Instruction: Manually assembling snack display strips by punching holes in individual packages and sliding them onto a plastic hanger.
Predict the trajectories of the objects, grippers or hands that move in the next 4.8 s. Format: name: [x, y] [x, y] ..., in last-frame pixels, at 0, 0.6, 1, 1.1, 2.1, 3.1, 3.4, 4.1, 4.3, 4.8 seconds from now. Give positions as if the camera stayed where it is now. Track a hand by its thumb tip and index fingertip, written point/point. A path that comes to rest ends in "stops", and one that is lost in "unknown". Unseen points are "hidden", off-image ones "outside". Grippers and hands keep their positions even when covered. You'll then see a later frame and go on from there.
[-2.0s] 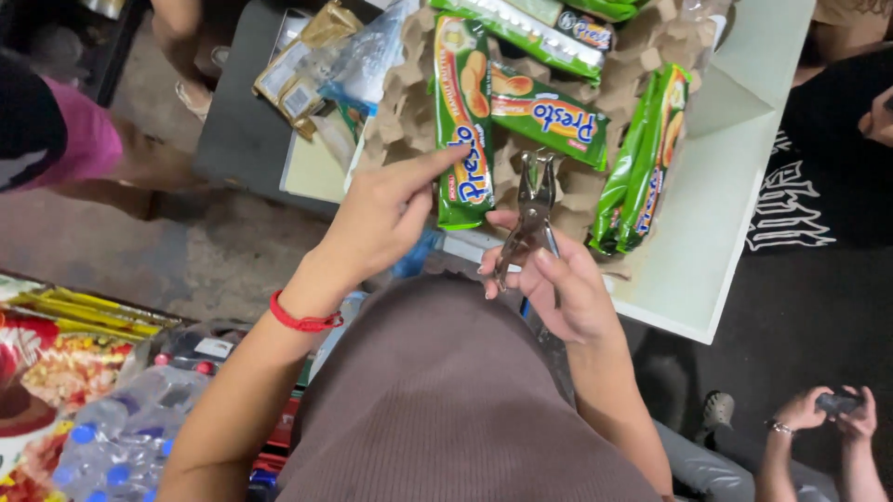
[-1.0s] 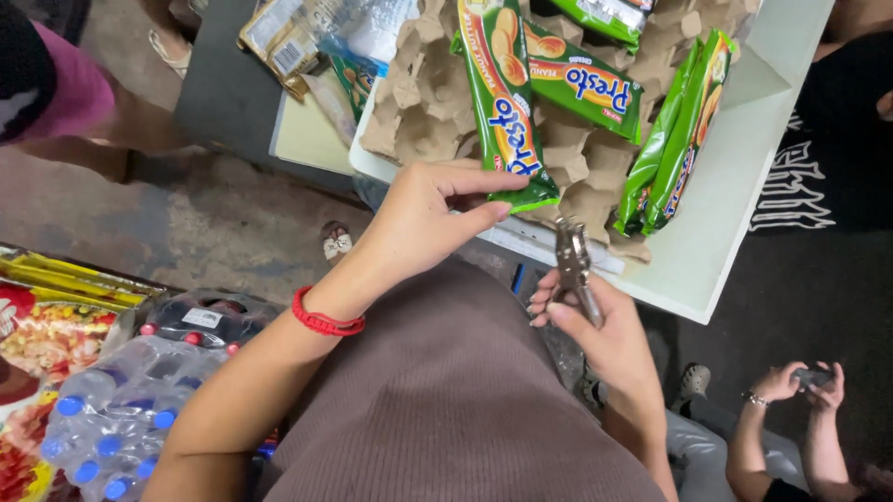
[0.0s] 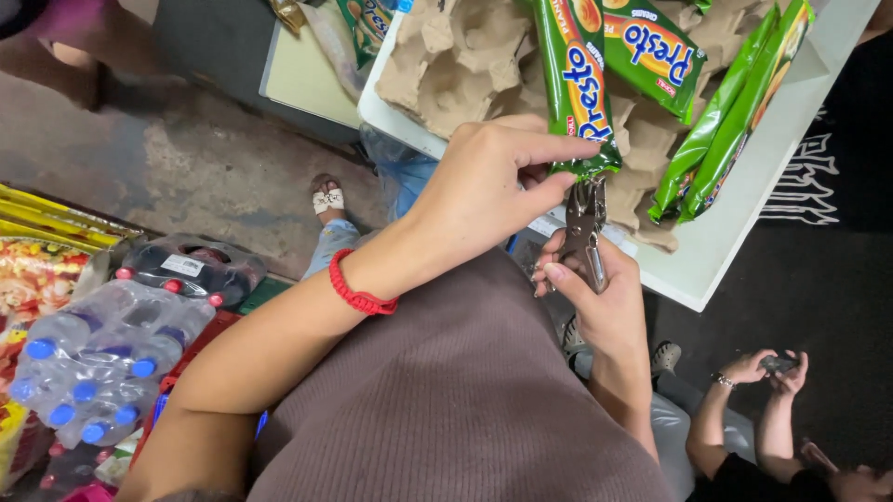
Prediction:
metal hole punch: [585, 230] [588, 223] [589, 220] [589, 221] [788, 299] [819, 114] [713, 51] [649, 147] [580, 185] [613, 202]
green Presto snack pack: [576, 72] [580, 68] [580, 68] [580, 69] [792, 130] [782, 74] [708, 66] [677, 87] stops
green Presto snack pack: [645, 47] [645, 47] [645, 47] [645, 47] [645, 47] [664, 22] [570, 6] [516, 11] [509, 43] [521, 59]
left hand: [565, 174]/[597, 147] [568, 170]/[601, 143] [568, 170]/[601, 142] [568, 171]/[603, 143] [712, 208]/[797, 166] [609, 3]/[608, 10] [491, 37]/[528, 33] [512, 141]/[507, 146] [510, 170]/[507, 171] [519, 171]/[499, 181]
right hand: [547, 263]/[550, 249] [560, 256]/[553, 249] [559, 249]/[555, 249] [554, 248]/[557, 253] [751, 329]/[728, 298] [720, 138]/[802, 114] [653, 108]/[739, 73] [624, 192]/[629, 145] [582, 241]/[540, 187] [609, 248]/[558, 197]

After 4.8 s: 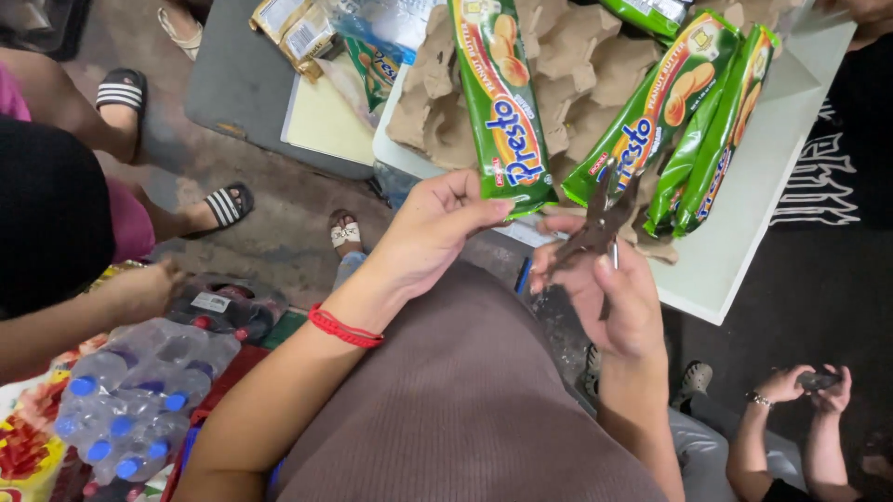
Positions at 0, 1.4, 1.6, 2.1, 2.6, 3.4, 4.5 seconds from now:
metal hole punch: [600, 223] [560, 246] [560, 244] [553, 244] [614, 276] [696, 286] [675, 159]
green Presto snack pack: [502, 105] [514, 113] [515, 112] [515, 115] [605, 110] [567, 131] [567, 131]
green Presto snack pack: [645, 14] [645, 14] [645, 14] [645, 14] [645, 14] outside [620, 126]
left hand: [510, 201]/[493, 210] [537, 195]/[523, 204] [536, 195]/[521, 204] [524, 160]/[510, 141] [568, 158]/[575, 148] outside [576, 114]/[531, 105]
right hand: [599, 266]/[550, 222] [526, 282]/[529, 270] [527, 279]/[529, 268] [509, 273]/[532, 285] [591, 312]/[585, 289] [668, 320]/[650, 290] [631, 218]/[615, 172]

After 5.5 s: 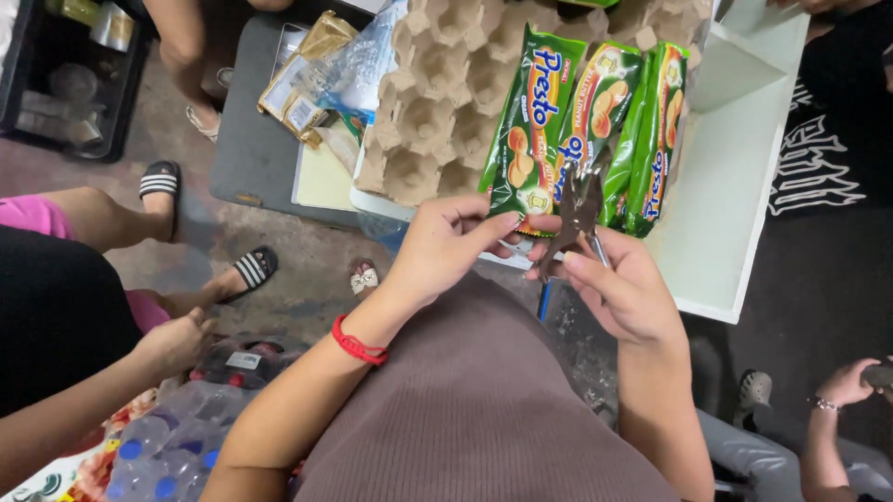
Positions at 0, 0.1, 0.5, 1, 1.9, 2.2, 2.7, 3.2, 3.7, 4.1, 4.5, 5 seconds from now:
metal hole punch: [579, 216] [585, 223] [574, 290] [574, 279] [575, 276] [575, 274] [577, 276] [570, 274] [647, 296] [666, 291] [629, 261] [619, 262]
green Presto snack pack: [534, 128] [538, 132] [539, 130] [543, 140] [540, 140] [538, 138] [539, 139] [544, 107] [564, 124] stops
left hand: [516, 218]/[518, 227] [517, 217]/[507, 231] [540, 225]/[528, 236] [550, 228]/[538, 240] [555, 221]/[545, 237] [557, 218]/[548, 236] [540, 202]/[530, 213] [543, 179]/[534, 158] outside unknown
right hand: [567, 260]/[540, 226] [574, 260]/[548, 224] [544, 323]/[547, 298] [539, 313]/[543, 293] [540, 301]/[543, 297] [539, 299]/[541, 297] [533, 300]/[543, 301] [537, 314]/[544, 295] [615, 323]/[614, 304] [638, 316]/[627, 296] [612, 300]/[590, 270] [598, 298]/[584, 269]

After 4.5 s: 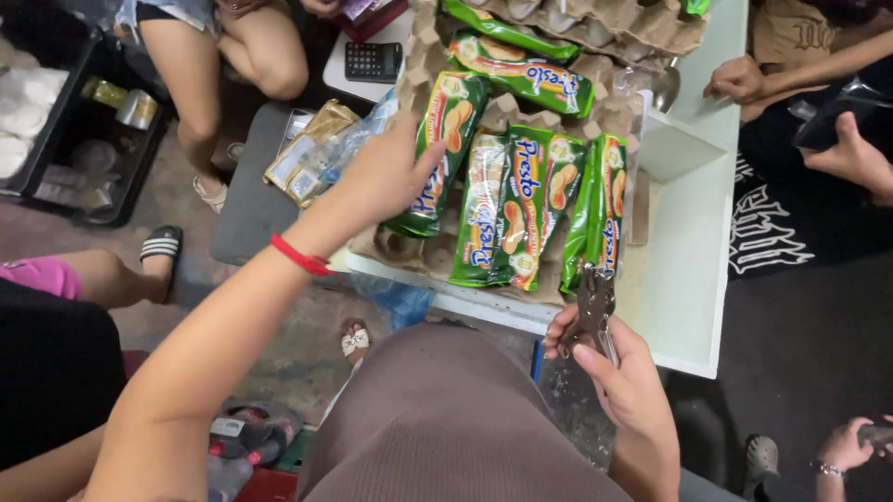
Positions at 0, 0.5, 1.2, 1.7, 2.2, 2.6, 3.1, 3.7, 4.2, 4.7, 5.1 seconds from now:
metal hole punch: [593, 312] [586, 314] [549, 283] [557, 290] [595, 292] [556, 336] [550, 330] stops
green Presto snack pack: [440, 151] [440, 156] [484, 186] [483, 190] [504, 195] [508, 196] [514, 205] [516, 207] [515, 206] [517, 209] [545, 197]
left hand: [450, 137]/[429, 129] [431, 192]/[396, 177] [490, 263]/[503, 204] [490, 283]/[484, 226] [505, 276]/[493, 283] [523, 280]/[491, 292] [528, 280]/[493, 298] [530, 280]/[494, 299] [530, 281]/[494, 299] [528, 272]/[498, 292] [534, 236]/[516, 186]
right hand: [579, 347]/[561, 322] [569, 347]/[557, 322] [536, 333]/[513, 266] [543, 346]/[528, 274] [592, 360]/[540, 277] [524, 373]/[529, 348] [517, 366]/[520, 344] [522, 357]/[524, 348] [519, 355]/[523, 348] [513, 351]/[530, 357] [519, 374]/[525, 350]

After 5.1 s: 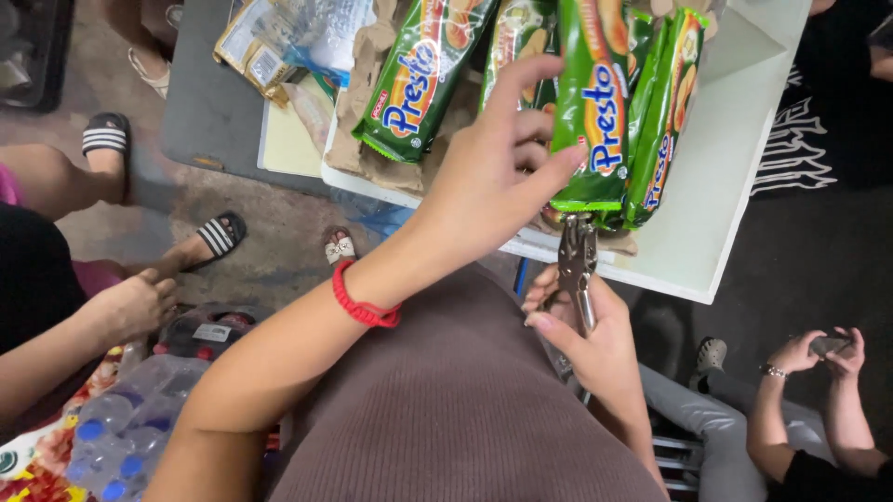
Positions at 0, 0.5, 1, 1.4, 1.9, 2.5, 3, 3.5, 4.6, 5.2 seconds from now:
metal hole punch: [578, 265] [580, 285] [497, 254] [491, 261] [474, 257] [478, 255] [478, 247] [568, 301] [527, 279] [441, 193]
green Presto snack pack: [423, 67] [423, 67] [456, 76] [457, 88] [448, 115] [455, 122] [455, 115] [482, 102] [618, 106] [618, 106]
green Presto snack pack: [405, 97] [405, 97] [405, 97] [405, 97] [405, 97] [405, 97] [405, 97] [405, 97] [428, 45] [387, 120]
left hand: [580, 154]/[562, 79] [374, 125]/[342, 144] [427, 184]/[424, 181] [451, 205]/[429, 205] [444, 213]/[429, 217] [451, 210]/[433, 219] [450, 207]/[430, 216] [461, 217]/[433, 216] [409, 154]/[401, 148] [363, 229]/[335, 208]
right hand: [532, 315]/[540, 287] [554, 324]/[548, 300] [475, 302]/[472, 272] [463, 304]/[460, 285] [444, 295]/[444, 284] [452, 287]/[455, 289] [456, 272]/[457, 285] [549, 331]/[534, 310] [510, 325]/[491, 285] [440, 238]/[403, 197]

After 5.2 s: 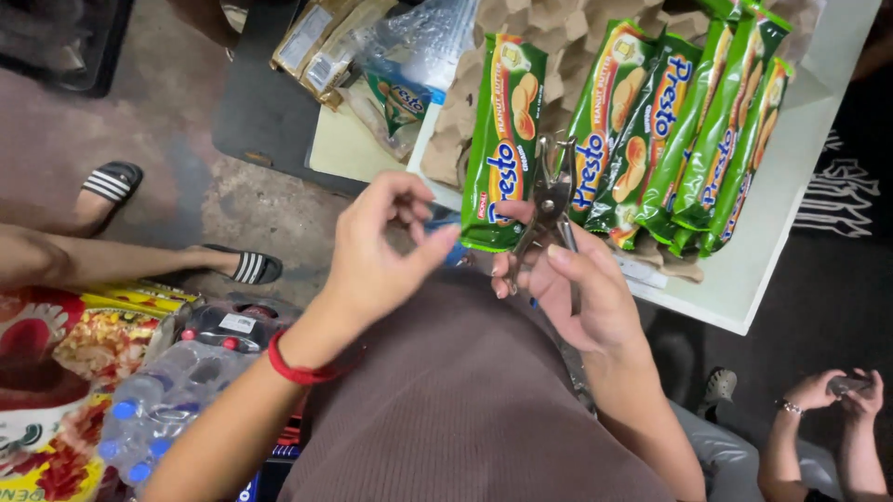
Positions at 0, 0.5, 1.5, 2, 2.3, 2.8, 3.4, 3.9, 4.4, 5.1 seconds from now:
metal hole punch: [546, 212] [563, 255] [604, 268] [554, 299] [547, 296] [541, 294] [541, 289] [534, 301] [727, 354] outside
green Presto snack pack: [504, 142] [503, 144] [518, 143] [516, 145] [523, 143] [522, 145] [522, 150] [522, 152] [638, 179] [560, 293]
left hand: [461, 239]/[436, 217] [490, 255]/[478, 256] [495, 257]/[498, 249] [503, 252]/[498, 252] [515, 251]/[504, 253] [513, 248]/[503, 255] [512, 251]/[508, 251] [507, 200]/[515, 180] [607, 262]/[576, 244] [653, 362]/[661, 307]
right hand: [549, 254]/[501, 212] [552, 293]/[525, 252] [609, 316]/[565, 249] [524, 334]/[528, 308] [511, 328]/[514, 307] [507, 322]/[507, 309] [504, 317]/[512, 314] [498, 333]/[513, 314] [654, 379]/[660, 324] [762, 352]/[778, 307]

